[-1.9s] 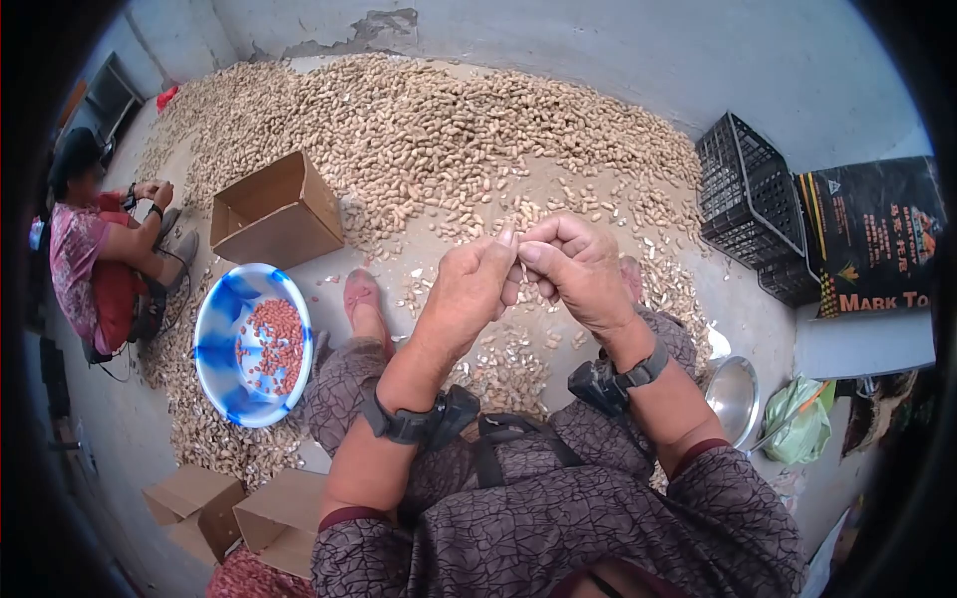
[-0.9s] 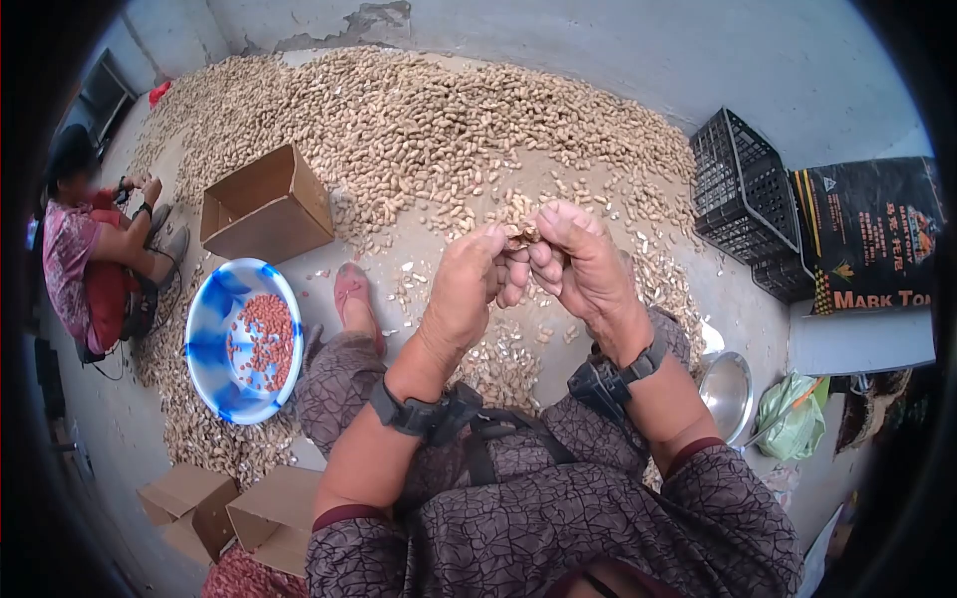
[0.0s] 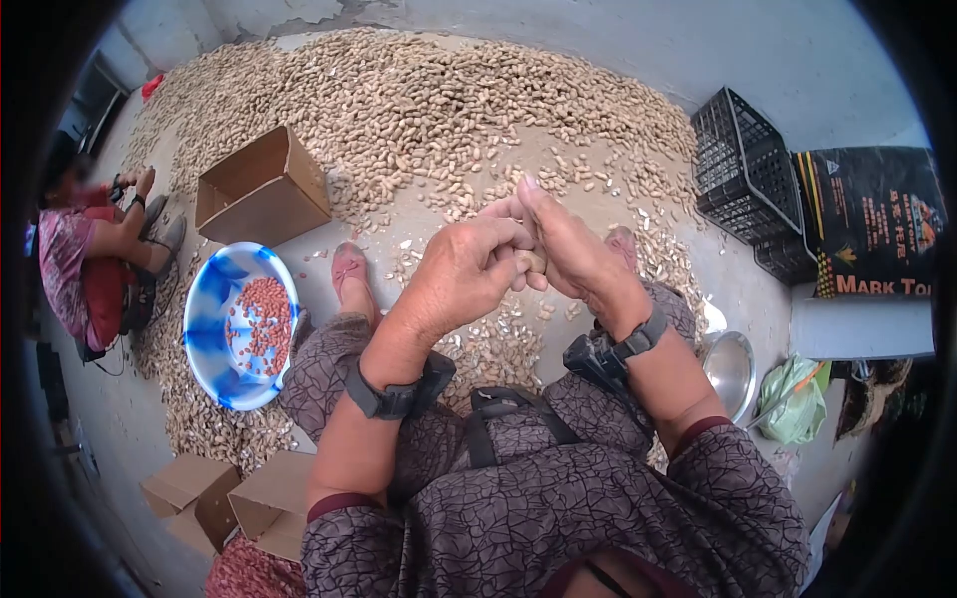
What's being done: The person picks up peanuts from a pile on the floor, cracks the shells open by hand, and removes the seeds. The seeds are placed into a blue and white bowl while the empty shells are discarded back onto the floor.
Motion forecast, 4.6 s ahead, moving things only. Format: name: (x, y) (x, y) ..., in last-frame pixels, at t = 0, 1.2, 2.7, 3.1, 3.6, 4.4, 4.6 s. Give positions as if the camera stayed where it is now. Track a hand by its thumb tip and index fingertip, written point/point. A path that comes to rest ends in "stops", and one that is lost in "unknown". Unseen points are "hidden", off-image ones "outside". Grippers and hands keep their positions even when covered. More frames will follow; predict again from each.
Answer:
peanut pod: (532, 262) (539, 204) (507, 209) (512, 204) (528, 201) (535, 204) (525, 204)
left hand: (523, 257)/(533, 254) (532, 207)/(547, 199) (492, 184)/(507, 207) (492, 189)/(517, 208) (515, 202)/(529, 206) (525, 199)/(533, 207) (517, 200)/(528, 210)
right hand: (529, 176)/(488, 232) (524, 215)/(518, 197) (526, 207)/(519, 207) (535, 197)/(529, 203) (552, 191)/(547, 193) (548, 209)/(547, 198) (545, 210)/(542, 203)

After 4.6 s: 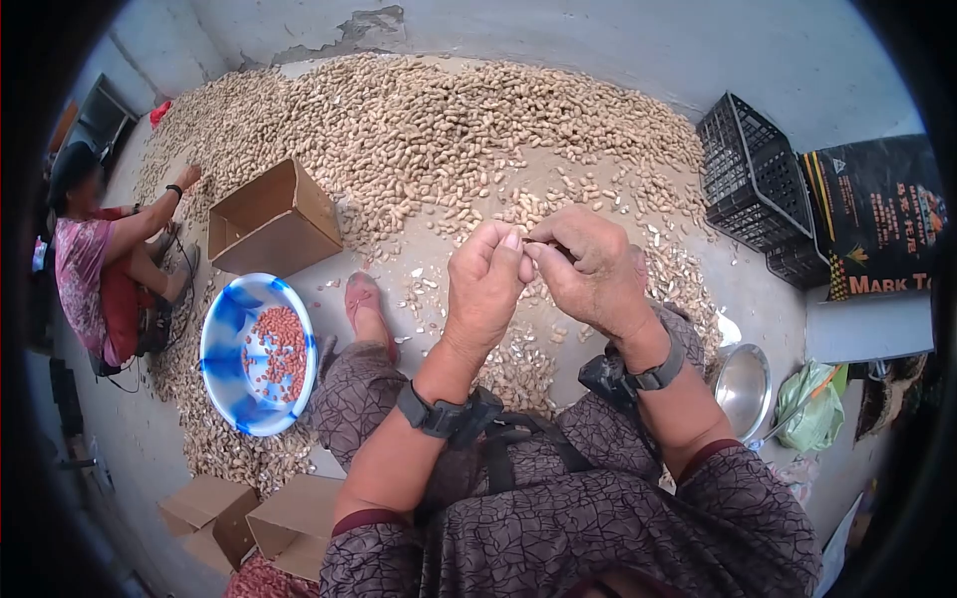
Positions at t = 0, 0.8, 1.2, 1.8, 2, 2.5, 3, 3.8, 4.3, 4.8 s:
peanut pod: (525, 241) (529, 229) (522, 227) (535, 230) (533, 235) (540, 242) (542, 245) (538, 241) (533, 241) (549, 238)
left hand: (517, 236)/(529, 245) (522, 221)/(533, 232) (507, 219)/(521, 226) (523, 222)/(530, 223) (522, 226)/(532, 225) (532, 234)/(539, 234) (530, 236)/(539, 236) (528, 234)/(535, 234) (525, 231)/(529, 231) (542, 241)/(550, 239)
right hand: (545, 246)/(541, 239) (541, 229)/(527, 227) (546, 225)/(535, 224) (549, 226)/(542, 224) (548, 230)/(542, 229) (552, 241)/(547, 237) (557, 242)/(549, 240) (551, 230)/(548, 235) (548, 240)/(539, 238) (560, 231)/(547, 234)

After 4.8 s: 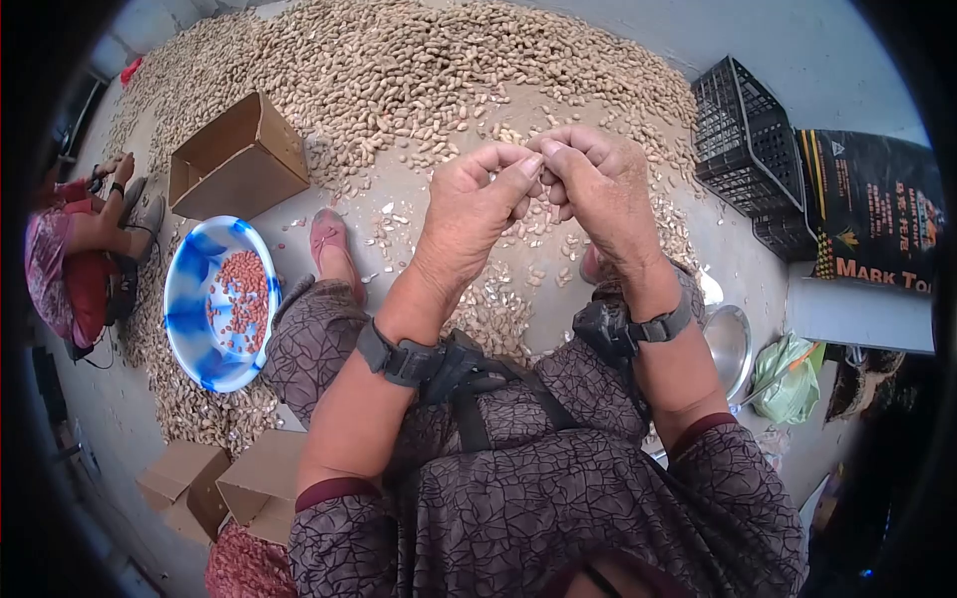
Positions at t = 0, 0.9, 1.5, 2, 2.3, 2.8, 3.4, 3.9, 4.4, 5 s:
peanut pod: (540, 160) (530, 180) (530, 198) hidden hidden hidden hidden hidden hidden hidden
left hand: (532, 162)/(541, 162) (522, 181)/(533, 169) (506, 202)/(527, 183) (564, 274)/(568, 206) (579, 296)/(596, 228) (512, 243)/(536, 190) (566, 179)/(589, 128) (499, 210)/(504, 185) (488, 238)/(496, 222) (491, 229)/(506, 237)
right hand: (554, 152)/(538, 155) (548, 171)/(534, 171) (549, 205)/(547, 212) (565, 244)/(556, 229) (553, 267)/(563, 283) (723, 234)/(721, 245) (641, 205)/(644, 215) (560, 206)/(563, 212) (550, 214)/(553, 212) (516, 229)/(515, 228)

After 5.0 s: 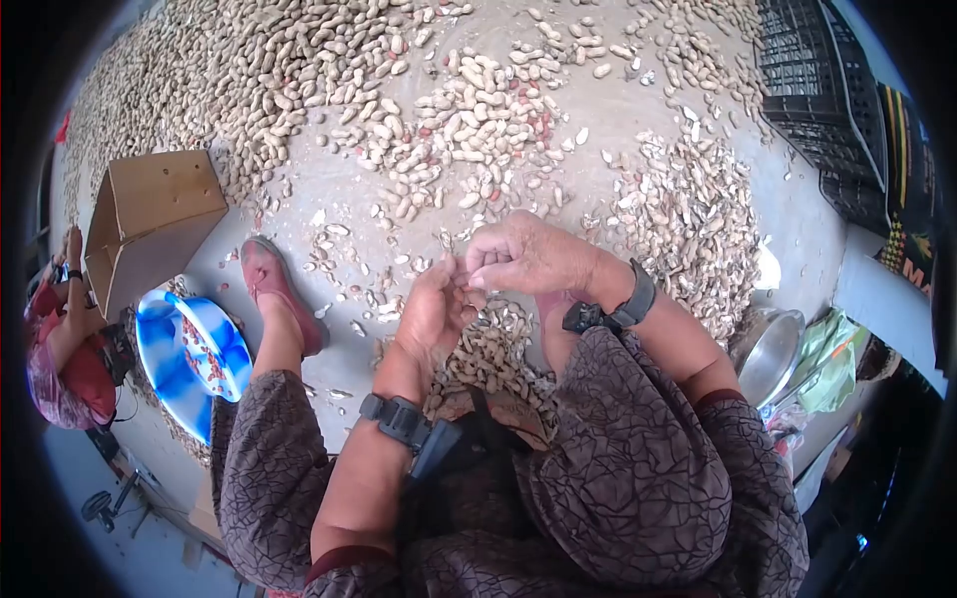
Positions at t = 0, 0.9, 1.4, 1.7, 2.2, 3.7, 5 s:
left hand: (451, 256)/(478, 263) (438, 266)/(460, 274) (436, 261)/(454, 270) (445, 266)/(461, 277) (449, 267)/(465, 280) (460, 265)/(476, 278) (462, 266)/(476, 279)
right hand: (483, 274)/(483, 269) (501, 206)/(501, 204) (512, 134)/(526, 102) (452, 176)/(442, 143) (543, 139)/(545, 126) (581, 148)/(577, 151) (556, 113)/(556, 121)

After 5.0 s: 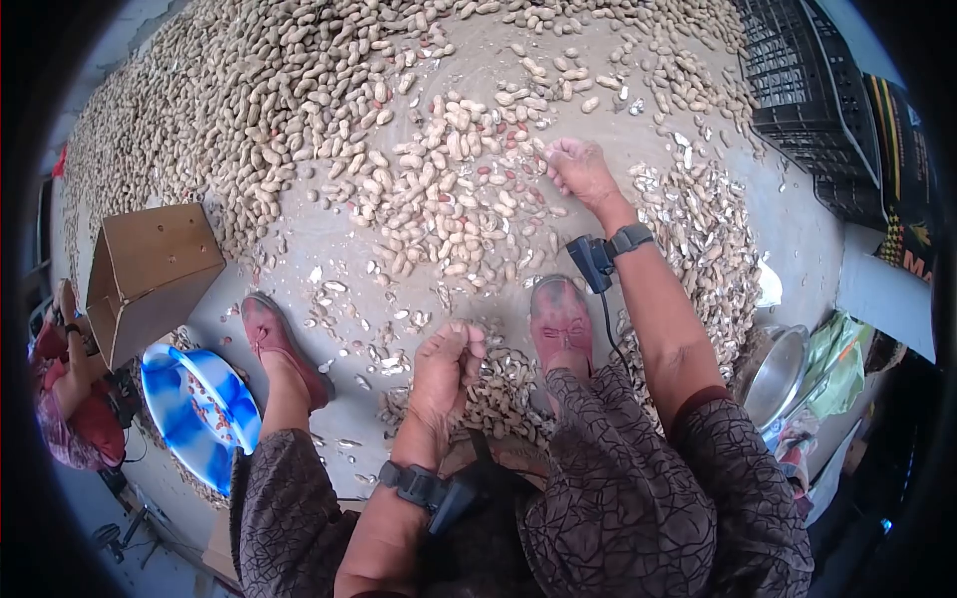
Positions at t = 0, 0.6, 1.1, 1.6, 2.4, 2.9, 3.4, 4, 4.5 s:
handful of red peanut seeds: hidden hidden hidden hidden hidden hidden hidden (455, 317) (416, 342)
left hand: (460, 324)/(475, 336) (461, 326)/(475, 337) (463, 327)/(477, 339) (465, 324)/(482, 336) (473, 325)/(488, 333) (476, 319)/(494, 328) (460, 313)/(479, 321) (431, 294)/(463, 288) (405, 305)/(421, 306)
right hand: (546, 156)/(546, 164) (547, 162)/(548, 167) (523, 173)/(533, 172) (576, 155)/(567, 157) (542, 204)/(541, 197) (542, 192)/(538, 194) (533, 203)/(538, 200) (463, 255)/(455, 266) (443, 206)/(442, 194)

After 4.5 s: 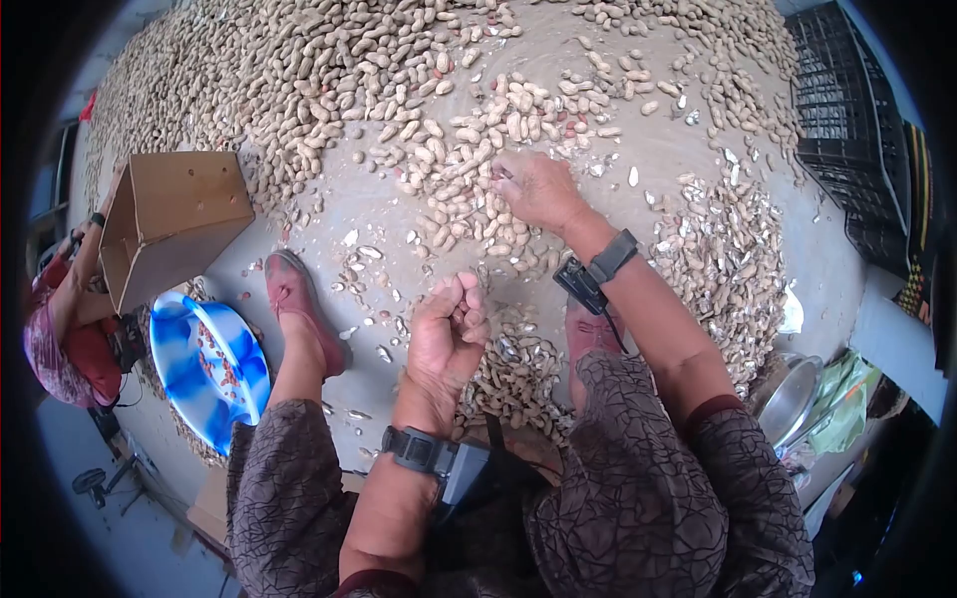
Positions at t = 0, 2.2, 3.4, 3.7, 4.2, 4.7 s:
right hand: (498, 184)/(497, 172) (484, 182)/(482, 184) (495, 197)/(472, 204) (508, 198)/(468, 203) (489, 235)/(458, 232) (550, 218)/(533, 206)

